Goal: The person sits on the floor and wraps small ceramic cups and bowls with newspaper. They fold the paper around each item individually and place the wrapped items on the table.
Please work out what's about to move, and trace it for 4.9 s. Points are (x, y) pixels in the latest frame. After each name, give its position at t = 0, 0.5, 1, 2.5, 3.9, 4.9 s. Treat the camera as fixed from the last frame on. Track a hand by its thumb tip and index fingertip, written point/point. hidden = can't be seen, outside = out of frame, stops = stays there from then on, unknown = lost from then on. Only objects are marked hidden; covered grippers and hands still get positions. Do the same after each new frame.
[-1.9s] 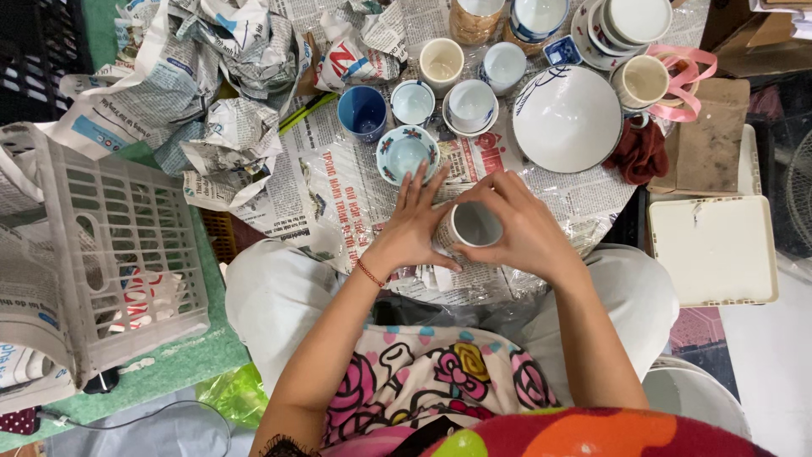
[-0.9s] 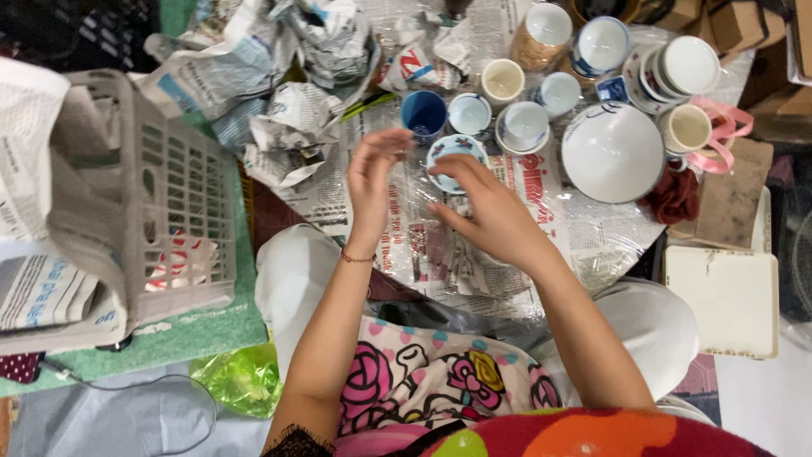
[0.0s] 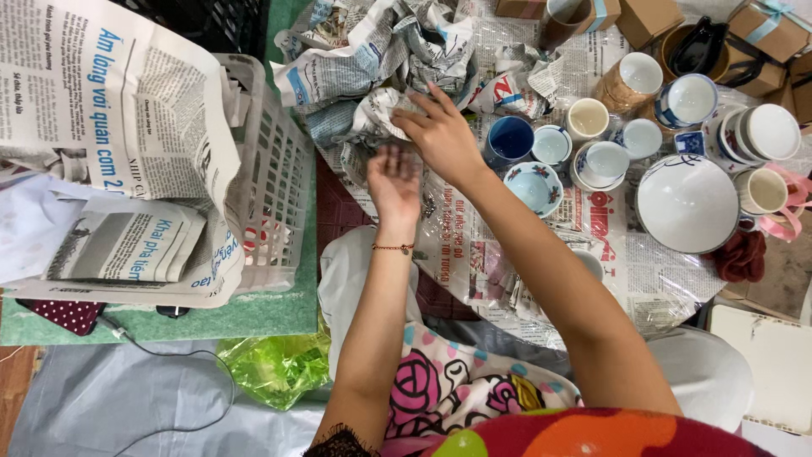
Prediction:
newspaper piece with blue headline: (384, 121) (521, 192) (577, 227) (575, 185) (586, 203) (611, 241)
left hand: (383, 156)/(385, 146) (465, 152)/(497, 142) (545, 183)/(580, 180) (550, 179)/(570, 172) (542, 198)/(567, 194) (553, 203)/(560, 205)
right hand: (410, 137)/(396, 118) (538, 228)/(533, 207) (607, 248)/(624, 238) (800, 160)/(796, 167) (618, 218)/(659, 165) (667, 253)/(690, 216)

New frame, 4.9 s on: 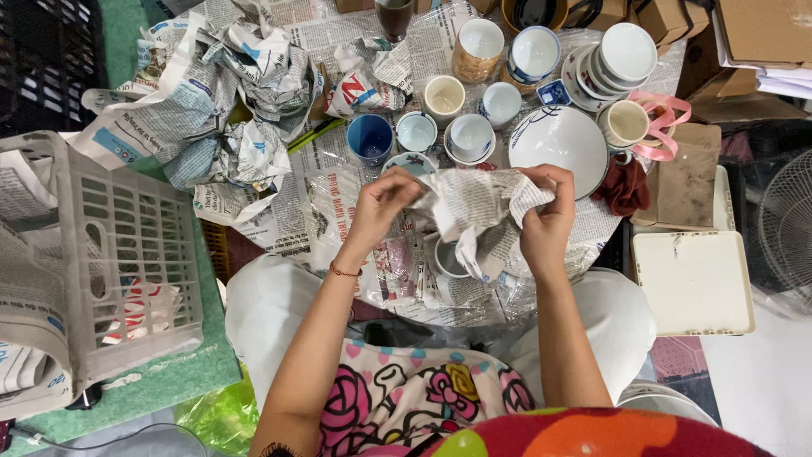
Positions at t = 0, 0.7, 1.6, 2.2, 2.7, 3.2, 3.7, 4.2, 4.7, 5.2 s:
newspaper piece with blue headline: (480, 213) (462, 178) (465, 212) (444, 193) (454, 236) (463, 367) (480, 420) (462, 405) (468, 432) outside
left hand: (416, 190)/(422, 190) (421, 220)/(404, 148) (404, 200)/(417, 181) (400, 197)/(390, 150) (396, 235)/(396, 193) (403, 339)/(381, 361) (409, 416)/(408, 391) (382, 415)/(387, 392) (397, 448)/(382, 386) outside/(400, 423)
right hand: (529, 212)/(532, 172) (518, 194)/(516, 168) (508, 201)/(514, 186) (521, 198)/(504, 193) (514, 223)/(552, 204) (533, 374)/(558, 358) (568, 430)/(549, 397) (537, 414)/(525, 412) (535, 444)/(535, 413) outside/(595, 433)

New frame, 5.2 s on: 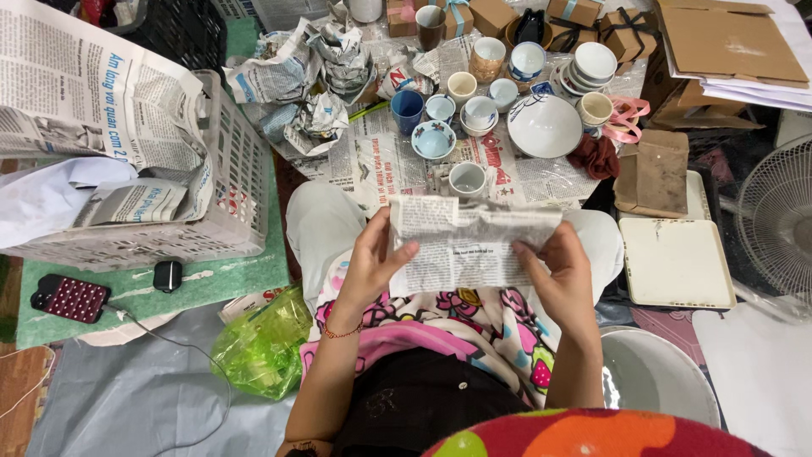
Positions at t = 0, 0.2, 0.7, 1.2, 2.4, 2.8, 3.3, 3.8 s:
white ceramic mug: (467, 182) (467, 182) (467, 182) hidden (471, 187) (487, 184) (508, 170) (467, 189)
newspaper piece with blue headline: (467, 245) (461, 259) (480, 272) (492, 227) (424, 175) (449, 177) (461, 188) (450, 204)
left hand: (413, 244)/(408, 212) (412, 227)/(412, 221) (437, 232)/(376, 171) (448, 230)/(451, 214) (407, 193)/(414, 188) (434, 191)/(440, 188) (453, 201)/(452, 199) (453, 219)/(442, 192)
right hand: (518, 249)/(528, 223) (508, 256)/(510, 232) (530, 239)/(544, 231) (560, 244)/(562, 206) (458, 209)/(505, 171) (472, 196)/(501, 179) (485, 184)/(537, 167) (454, 202)/(487, 178)

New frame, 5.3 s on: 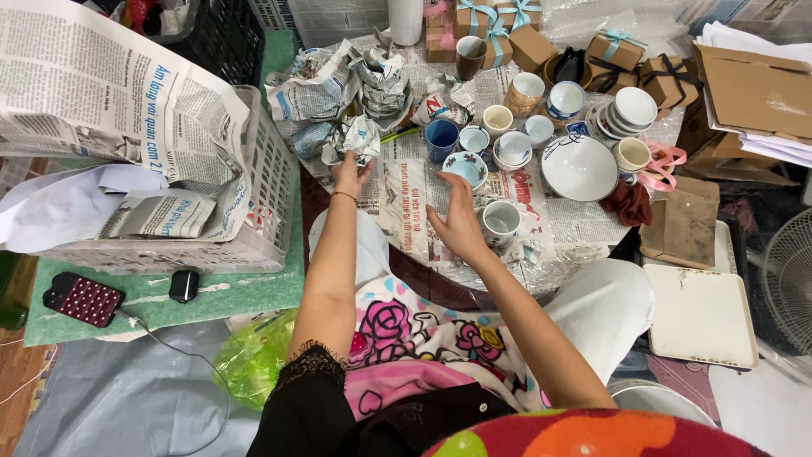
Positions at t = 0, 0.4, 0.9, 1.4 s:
crumpled newspaper piece with blue patch: (354, 142) (373, 164) (399, 190) (401, 191)
left hand: (357, 149)/(355, 151) (371, 161)/(371, 169) (384, 192)/(389, 196) (388, 203)/(384, 175)
right hand: (428, 208)/(441, 174) (421, 210)/(434, 177) (415, 212)/(415, 201) (432, 188)/(433, 185)

